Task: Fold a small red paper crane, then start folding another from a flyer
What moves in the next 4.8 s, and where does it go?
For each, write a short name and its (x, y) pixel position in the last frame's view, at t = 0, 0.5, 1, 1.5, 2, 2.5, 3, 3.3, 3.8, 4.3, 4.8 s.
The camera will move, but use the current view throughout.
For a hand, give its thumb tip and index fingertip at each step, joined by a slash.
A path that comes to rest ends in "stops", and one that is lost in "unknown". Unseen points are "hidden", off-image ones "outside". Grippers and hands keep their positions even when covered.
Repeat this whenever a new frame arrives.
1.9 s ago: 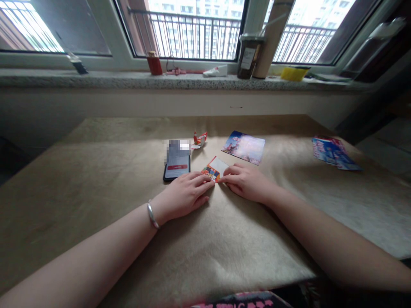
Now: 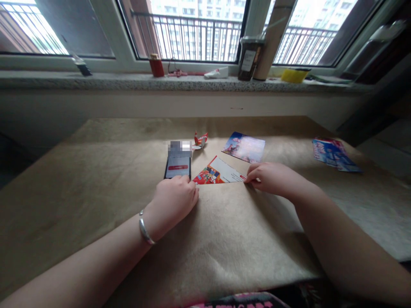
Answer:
square printed flyer sheet with white back: (218, 173) (219, 173) (222, 176) (223, 174) (225, 175) (228, 189) (225, 190) (223, 188) (220, 185) stops
left hand: (198, 189)/(189, 195) (197, 194)/(193, 196) (208, 202)/(201, 196) (205, 202)/(196, 199) (209, 202)/(208, 191) (213, 201)/(220, 186) (220, 220)/(225, 209) (223, 226)/(219, 212) (221, 210)/(215, 213) (214, 200)/(211, 202) (214, 196)/(210, 199)
right hand: (255, 182)/(246, 186) (258, 182)/(249, 186) (263, 184)/(258, 187) (247, 181)/(243, 172) (247, 180)/(242, 175) (253, 198)/(249, 202) (248, 202)/(245, 204) (245, 200)/(242, 204) (243, 202)/(240, 206) (240, 199)/(237, 201) (240, 197)/(234, 196)

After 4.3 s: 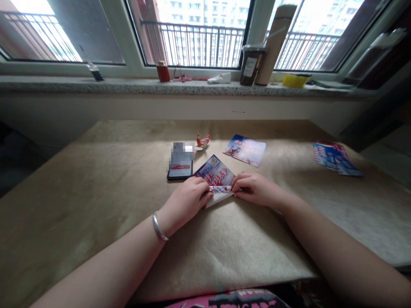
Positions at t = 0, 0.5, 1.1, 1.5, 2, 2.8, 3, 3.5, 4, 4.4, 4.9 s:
left hand: (212, 195)/(209, 197) (213, 191)/(209, 194) (212, 189)/(212, 191) (213, 201)/(215, 197) (208, 197)/(211, 194) (210, 196)/(210, 193) (210, 196)/(210, 193) (211, 193)/(212, 191) (213, 195)/(212, 192) (223, 205)/(222, 188) (222, 205)/(223, 187)
right hand: (236, 195)/(233, 196) (237, 192)/(231, 192) (233, 192)/(225, 194) (231, 189)/(224, 189) (233, 188)/(229, 189) (233, 187)/(229, 188) (232, 187)/(228, 189) (233, 187)/(229, 189) (233, 186)/(231, 189) (235, 186)/(231, 189) (230, 190)/(226, 192)

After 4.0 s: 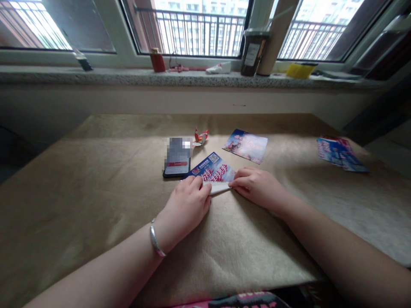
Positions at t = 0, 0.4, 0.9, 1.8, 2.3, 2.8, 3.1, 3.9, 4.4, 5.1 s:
left hand: (210, 197)/(210, 193) (223, 208)/(221, 189) (221, 209)/(222, 188) (217, 208)/(222, 194) (216, 207)/(223, 193) (215, 205)/(221, 195) stops
right hand: (234, 186)/(231, 189) (235, 186)/(231, 189) (230, 191)/(226, 193) (232, 193)/(226, 196) (231, 193)/(224, 196) (231, 191)/(228, 195) (234, 191)/(228, 194) (246, 185)/(240, 190) (251, 183)/(245, 189) (256, 183)/(249, 188)

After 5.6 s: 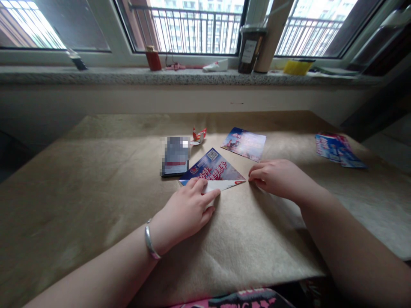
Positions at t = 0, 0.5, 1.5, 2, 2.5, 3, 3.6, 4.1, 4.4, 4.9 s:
left hand: (214, 206)/(219, 194) (216, 205)/(220, 194) (216, 197)/(219, 195) (213, 196)/(211, 200) (211, 197)/(210, 200) (205, 198)/(206, 202) (202, 203)/(202, 206) (210, 200)/(213, 200) (208, 200)/(208, 203) (207, 199)/(205, 203)
right hand: (258, 178)/(253, 184) (235, 191)/(229, 193) (232, 189)/(225, 194) (232, 189)/(225, 193) (233, 190)/(225, 193) (234, 190)/(226, 193) (235, 190)/(228, 194) (234, 191)/(227, 193) (235, 191)/(227, 193) (238, 190)/(235, 193)

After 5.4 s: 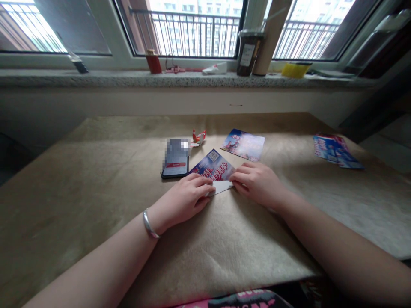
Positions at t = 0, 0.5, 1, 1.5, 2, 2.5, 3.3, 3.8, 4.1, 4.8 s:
square printed flyer sheet with white back: (213, 174) (218, 176) (221, 178) (223, 180) (221, 186) (222, 184) (221, 179) (228, 178) (228, 176) (225, 175)
right hand: (234, 182)/(232, 183) (234, 182)/(225, 172) (235, 178)/(227, 168) (237, 175)/(234, 173) (233, 177)/(228, 177) (234, 189)/(229, 185) (232, 195)/(227, 198) (232, 186)/(232, 189) (231, 183)/(233, 186) (229, 179)/(232, 181)

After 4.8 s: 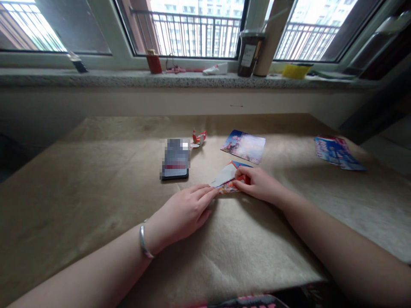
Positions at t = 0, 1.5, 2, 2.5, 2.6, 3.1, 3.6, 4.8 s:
left hand: (210, 208)/(222, 193) (212, 211)/(220, 191) (213, 211)/(220, 191) (213, 212)/(220, 190) (213, 212)/(220, 191) (207, 206)/(217, 194) (203, 202)/(212, 197) (203, 202)/(212, 197)
right hand: (234, 183)/(237, 185) (238, 177)/(241, 180) (237, 177)/(240, 179) (238, 175)/(236, 173) (233, 178)/(231, 177) (223, 191)/(219, 192) (219, 192)/(216, 192) (220, 188)/(220, 187)

